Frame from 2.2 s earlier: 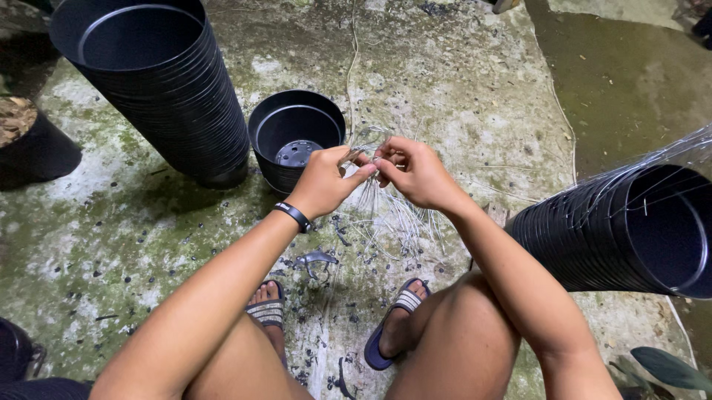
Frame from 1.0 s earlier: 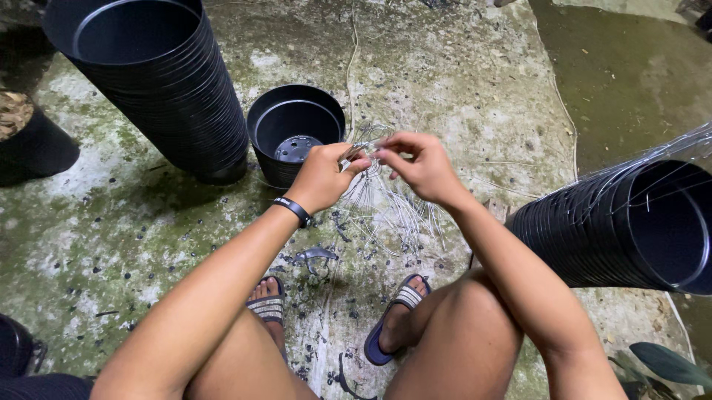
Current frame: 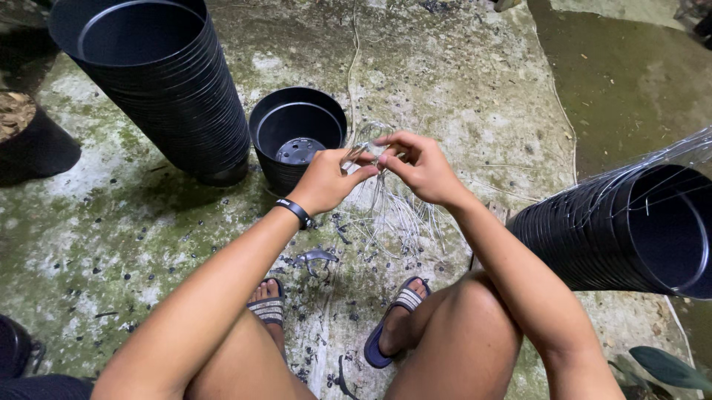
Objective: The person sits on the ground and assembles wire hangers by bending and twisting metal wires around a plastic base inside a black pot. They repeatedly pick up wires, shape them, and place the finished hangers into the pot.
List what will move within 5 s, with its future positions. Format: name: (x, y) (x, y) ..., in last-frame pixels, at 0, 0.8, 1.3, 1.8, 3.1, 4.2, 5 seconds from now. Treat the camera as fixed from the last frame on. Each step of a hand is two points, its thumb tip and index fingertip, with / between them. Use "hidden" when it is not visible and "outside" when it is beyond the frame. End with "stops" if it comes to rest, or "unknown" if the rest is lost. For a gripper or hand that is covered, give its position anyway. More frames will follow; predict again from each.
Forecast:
thick bundle of hooked silver wires: (359, 161) (369, 165) (373, 166) (365, 168) (328, 189) (392, 190) (408, 220)
left hand: (373, 172)/(368, 163) (384, 174)/(377, 178) (389, 170)/(375, 191) (382, 168)/(361, 190) (360, 181)/(356, 187) (367, 201)/(353, 214) (379, 240)/(365, 259)
right hand: (381, 158)/(375, 143) (387, 148)/(382, 142) (394, 137)/(408, 123) (399, 133)/(402, 119) (379, 188)/(363, 157) (436, 160)/(455, 165) (432, 173)/(449, 178)

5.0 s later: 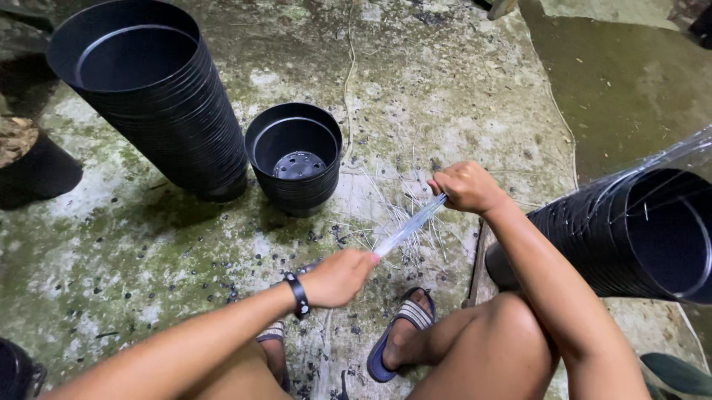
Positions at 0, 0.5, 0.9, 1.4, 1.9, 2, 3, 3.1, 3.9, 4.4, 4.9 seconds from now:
thick bundle of hooked silver wires: (405, 230) (413, 252) (404, 230) (401, 169) (378, 131) (376, 129) (347, 123) (344, 121) (380, 148) (396, 184) (384, 183)
left hand: (375, 252)/(361, 271) (386, 279)/(374, 303) (374, 255)/(360, 276) (341, 232)/(338, 239) (320, 216)/(323, 224) (320, 214)/(321, 222) (319, 189)/(313, 209) (317, 189)/(313, 209) (355, 206)/(358, 209) (380, 233)/(374, 259) (363, 231)/(360, 251)
right hand: (428, 182)/(446, 186) (426, 190)/(441, 194) (427, 182)/(440, 186) (452, 173)/(467, 151) (429, 254)/(440, 241) (432, 254)/(439, 245) (494, 153)/(485, 157) (499, 149)/(490, 154) (409, 40)/(429, 72) (427, 66)/(451, 85) (418, 77)/(436, 99)

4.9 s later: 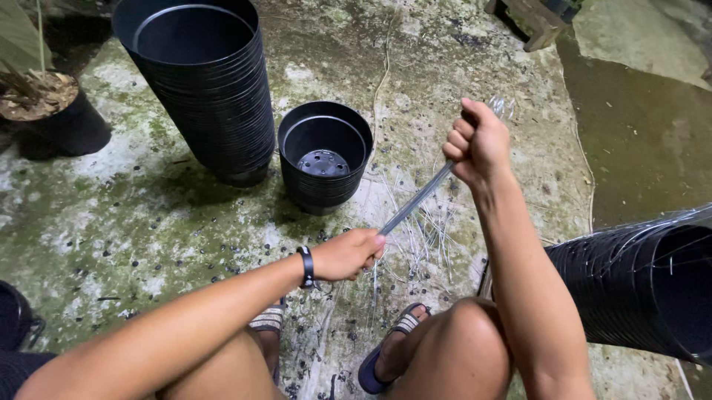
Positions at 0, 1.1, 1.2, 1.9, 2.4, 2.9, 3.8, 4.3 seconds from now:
thick bundle of hooked silver wires: (421, 197) (209, 293) (209, 299) (221, 316) stops
thin bundle of hooked silver wires: hidden hidden hidden (255, 251) (335, 189) (350, 224) (363, 226) (364, 233)
left hand: (383, 240)/(375, 259) (213, 294)/(207, 299) (216, 297)/(210, 301) (268, 256)/(264, 252) (341, 199)/(336, 208) (353, 214)/(359, 219) (364, 219)/(370, 219) (363, 229)/(364, 225)
right hand: (465, 102)/(479, 126) (386, 300)/(385, 283) (375, 305)/(382, 289) (324, 282)/(324, 284) (358, 278)/(356, 260) (382, 240)/(382, 236) (367, 224)/(369, 225) (413, 286)/(427, 275)

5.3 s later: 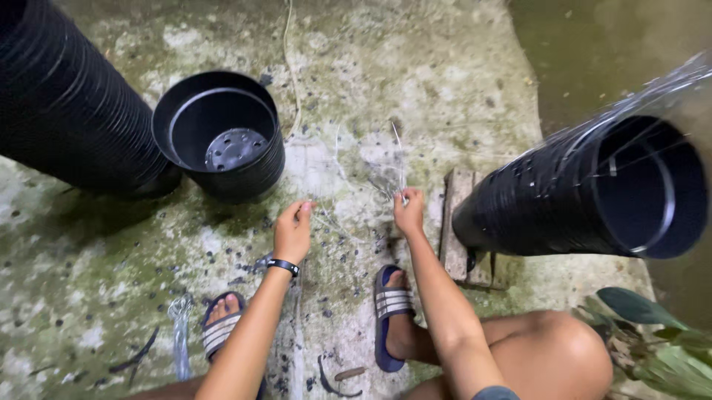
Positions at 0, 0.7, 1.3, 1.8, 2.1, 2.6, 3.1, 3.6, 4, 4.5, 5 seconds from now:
thin bundle of hooked silver wires: (311, 209) (330, 200) (338, 211) (342, 210) (327, 207) (306, 189) (316, 179) (323, 188) (348, 204) (356, 214) (334, 214)
left hand: (309, 203)/(315, 204) (321, 194)/(329, 197) (338, 196)/(347, 201) (341, 191)/(354, 197) (327, 197)/(332, 214) (305, 192)/(309, 205) (316, 183)/(319, 199) (315, 184)/(328, 190) (346, 204)/(353, 207) (350, 201)/(366, 208) (328, 214)/(336, 227)
right hand: (397, 193)/(402, 195) (405, 138)/(407, 143) (339, 198)/(350, 192) (342, 172)/(356, 175) (358, 157)/(355, 152) (374, 245)/(360, 232) (379, 181)/(379, 173) (408, 168)/(415, 166) (372, 229)/(382, 227) (360, 197)/(364, 188) (410, 220)/(416, 205)

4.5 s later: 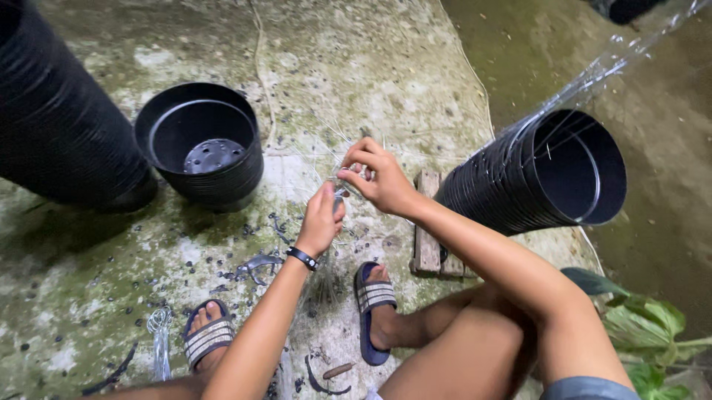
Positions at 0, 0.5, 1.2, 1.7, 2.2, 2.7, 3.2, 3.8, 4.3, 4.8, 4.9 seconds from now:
thin bundle of hooked silver wires: (337, 197) (315, 206) (313, 205) (318, 206) (337, 207) (361, 199) (331, 199) (320, 195) (308, 187) (335, 201) (335, 200)
left hand: (330, 187)/(346, 194) (309, 205)/(317, 219) (309, 206)/(316, 223) (313, 207)/(320, 221) (351, 213)/(336, 204) (378, 203)/(380, 185) (344, 196)/(339, 195) (342, 195)/(336, 195) (313, 196)/(320, 185) (345, 210)/(343, 203) (343, 206)/(344, 202)
right hand: (340, 178)/(344, 170) (385, 214)/(389, 200) (399, 222)/(402, 217) (388, 219)/(392, 221) (402, 185)/(401, 190) (376, 178)/(370, 182) (362, 189)/(365, 193) (351, 196)/(353, 192) (371, 208)/(373, 202) (344, 193)/(347, 196) (345, 192)/(347, 192)

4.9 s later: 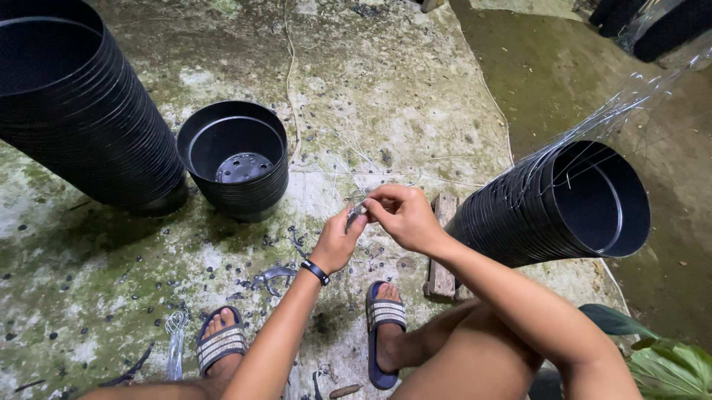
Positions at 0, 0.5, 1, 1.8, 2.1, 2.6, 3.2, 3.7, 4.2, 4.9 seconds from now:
thin bundle of hooked silver wires: (356, 211) (356, 207) (363, 209) (363, 214) (362, 222) (361, 225) (338, 211) (312, 218) (315, 224) (335, 241)
left hand: (364, 218)/(364, 214) (361, 212)/(358, 212) (371, 218)/(368, 207) (372, 217)/(369, 219) (369, 228)/(366, 235) (375, 238)/(372, 243) (348, 209)/(345, 222) (325, 215)/(319, 237) (329, 222)/(320, 239) (346, 238)/(345, 242)
right hand: (367, 203)/(369, 204) (368, 207)/(373, 186) (368, 208)/(367, 184) (371, 197)/(366, 183) (375, 216)/(371, 186) (356, 219)/(371, 218) (373, 170)/(372, 162) (389, 217)/(396, 212) (408, 199)/(415, 189) (434, 181)/(435, 181)

